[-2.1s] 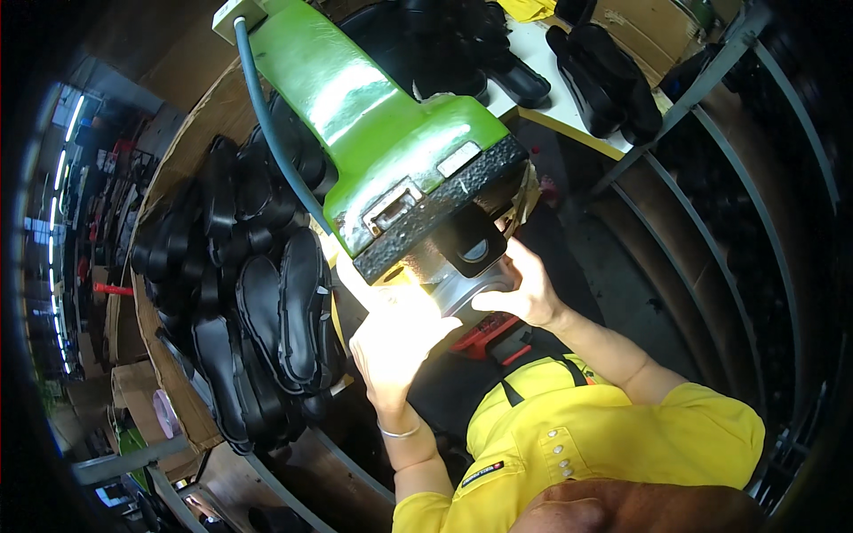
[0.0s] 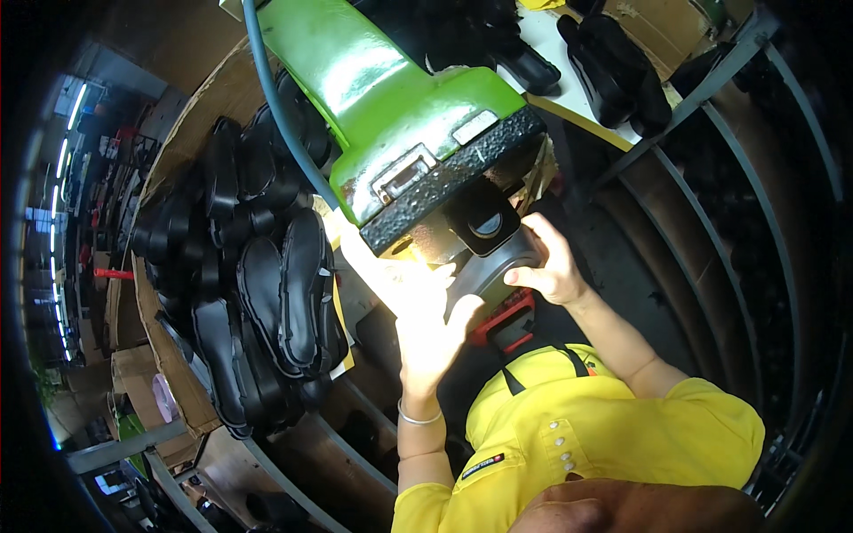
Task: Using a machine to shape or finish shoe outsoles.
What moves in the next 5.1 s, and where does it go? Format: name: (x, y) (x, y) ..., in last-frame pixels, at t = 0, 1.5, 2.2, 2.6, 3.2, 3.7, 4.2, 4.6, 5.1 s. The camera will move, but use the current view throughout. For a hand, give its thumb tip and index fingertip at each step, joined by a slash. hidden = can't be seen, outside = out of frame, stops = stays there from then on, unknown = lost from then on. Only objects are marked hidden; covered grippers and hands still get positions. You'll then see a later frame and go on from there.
black shoe outsole: (482, 276) (681, 108) (611, 50) stops
black shoe outsole: (524, 63) (524, 63) (527, 61) (524, 81) (544, 285) (511, 276) (523, 257) (511, 254) (521, 239)
left hand: (469, 295)/(449, 277) (466, 347)/(459, 366) (488, 350)/(473, 368) (482, 348)/(471, 367) (556, 301)/(511, 256) (510, 265)/(495, 243) (502, 276)/(469, 257) (471, 304)/(428, 284) (479, 287)/(443, 271)
right hand: (508, 280)/(508, 233) (713, 164)/(726, 161) (553, 99)/(547, 88) (538, 126)/(538, 120) (557, 305)/(553, 280) (518, 330)/(504, 313) (582, 247)/(586, 220) (565, 220)/(564, 185) (576, 188)/(575, 155)

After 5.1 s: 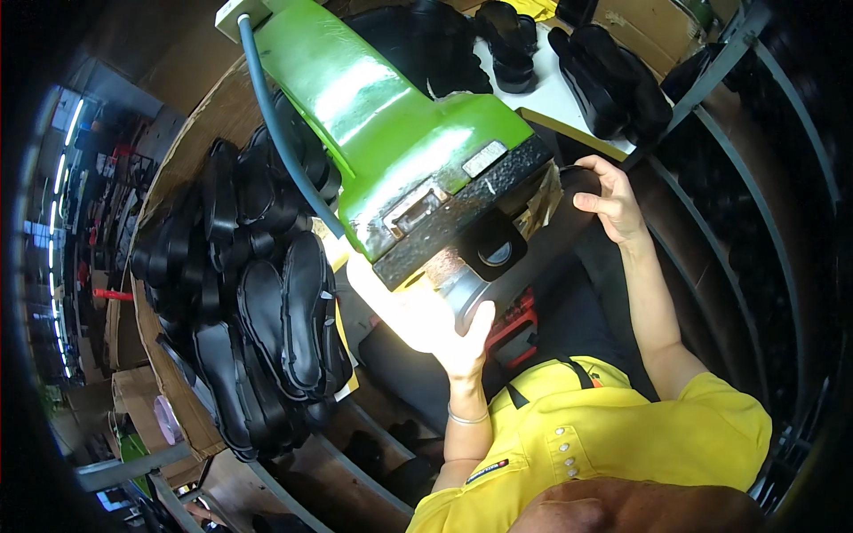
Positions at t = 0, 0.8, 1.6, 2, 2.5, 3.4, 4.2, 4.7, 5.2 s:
black shoe outsole: (522, 256) (472, 298) (471, 270) (469, 278) (470, 276) (497, 285) (529, 246) (506, 276) (501, 271)
left hand: (482, 305)/(446, 290) (417, 350)/(379, 324) (451, 294)/(434, 288) (466, 291)/(450, 276) (456, 284)/(444, 288) (490, 280)/(467, 272) (469, 289)/(447, 280) (436, 319)/(411, 295) (479, 297)/(444, 294)
right hand: (575, 202)/(572, 169) (530, 260)/(530, 233) (523, 245)/(526, 217) (510, 256)/(513, 230) (510, 254)/(512, 233) (497, 304)/(491, 265) (579, 196)/(574, 163) (556, 228)/(553, 186) (539, 249)/(537, 195)

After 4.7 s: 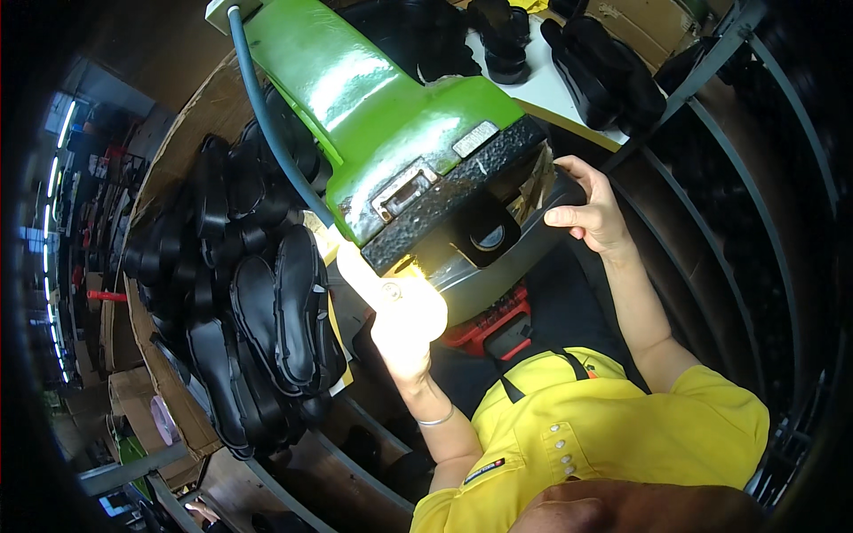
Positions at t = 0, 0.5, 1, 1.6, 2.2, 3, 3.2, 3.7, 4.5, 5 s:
black shoe outsole: (500, 266) (495, 263) (476, 277) (487, 275) (456, 284) (449, 290) (451, 294) (465, 278) (455, 285) (470, 288)
left hand: (430, 311)/(404, 287) (472, 288)/(437, 285) (452, 302)/(408, 308) (470, 285)/(427, 289) (414, 310)/(392, 296) (450, 315)/(408, 308) (451, 324)/(412, 319) (470, 301)/(429, 296) (450, 315)/(407, 309) (466, 323)/(456, 313)
right hand: (550, 217)/(546, 175) (533, 238)/(531, 184) (510, 264)/(513, 220) (527, 238)/(520, 193) (483, 287)/(487, 245) (470, 302)/(467, 252) (471, 305)/(470, 254) (495, 280)/(495, 235) (477, 300)/(475, 255) (481, 309)/(480, 255)

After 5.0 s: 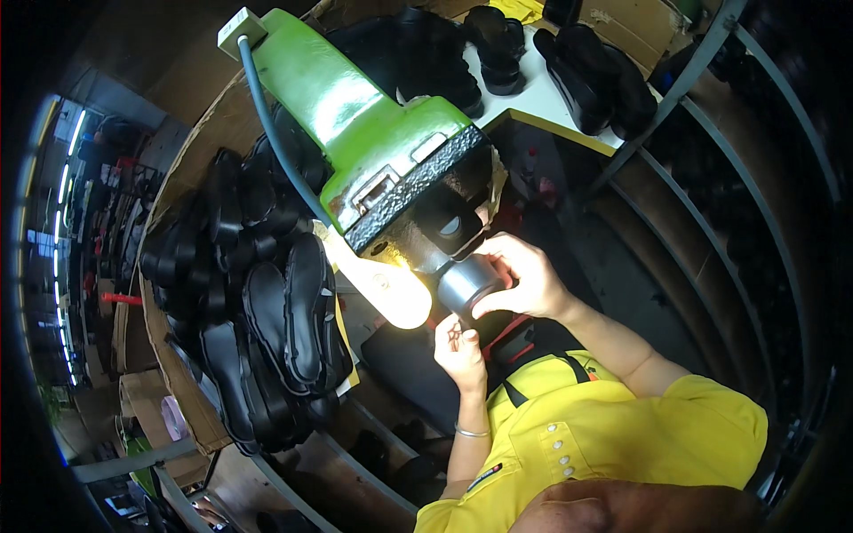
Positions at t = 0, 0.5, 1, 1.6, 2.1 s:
black shoe outsole: (469, 290) (505, 279) (501, 287) (477, 279) (463, 287)
left hand: (467, 324)/(458, 315) (476, 308)/(476, 298) (462, 308)/(465, 308) (477, 291)/(458, 280) (461, 302)/(452, 295)
right hand: (479, 310)/(477, 258) (524, 282)/(520, 221) (526, 289)/(523, 231) (493, 292)/(497, 244) (477, 297)/(486, 253)

